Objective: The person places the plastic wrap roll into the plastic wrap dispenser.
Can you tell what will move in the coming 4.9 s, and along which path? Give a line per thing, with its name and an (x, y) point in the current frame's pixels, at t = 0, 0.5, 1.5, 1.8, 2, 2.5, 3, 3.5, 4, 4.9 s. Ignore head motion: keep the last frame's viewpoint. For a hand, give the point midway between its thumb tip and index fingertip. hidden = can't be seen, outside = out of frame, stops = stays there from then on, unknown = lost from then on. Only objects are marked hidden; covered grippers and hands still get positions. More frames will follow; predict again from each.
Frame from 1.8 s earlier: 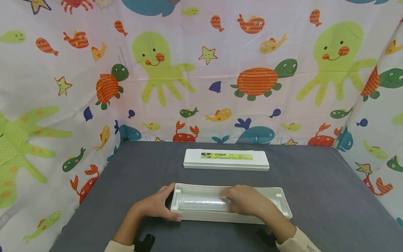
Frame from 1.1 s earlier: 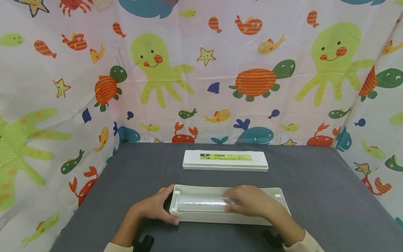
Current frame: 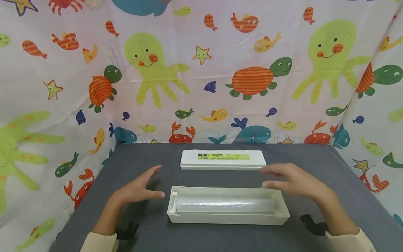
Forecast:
left hand: (165, 179) (170, 168) (182, 160) stops
right hand: (262, 178) (269, 160) (262, 160) (261, 160) (260, 160) stops

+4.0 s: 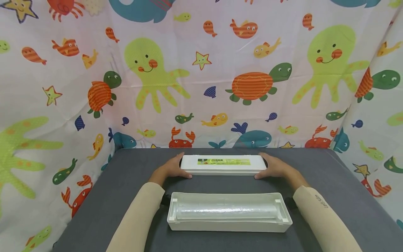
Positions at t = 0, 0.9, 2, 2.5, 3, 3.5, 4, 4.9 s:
white dispenser lid with green label: (223, 164) (223, 164) (225, 156) (225, 156) (225, 159) (224, 165) (227, 171) (229, 185)
left hand: (190, 163) (190, 163) (190, 156) (187, 156) (186, 157) (185, 162) (185, 168) (186, 181)
right hand: (257, 164) (258, 164) (262, 155) (263, 154) (263, 157) (264, 163) (268, 168) (271, 181)

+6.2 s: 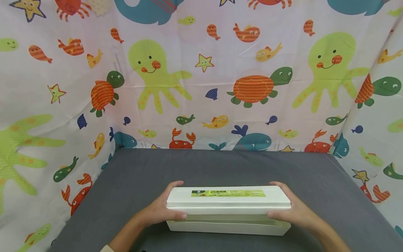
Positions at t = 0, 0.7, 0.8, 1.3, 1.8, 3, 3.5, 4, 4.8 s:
white dispenser lid with green label: (229, 198) (229, 201) (229, 202) (229, 204) (229, 207) stops
left hand: (186, 195) (186, 196) (186, 197) (185, 200) (181, 205) stops
right hand: (270, 195) (272, 199) (272, 200) (273, 206) (275, 209) (275, 212) stops

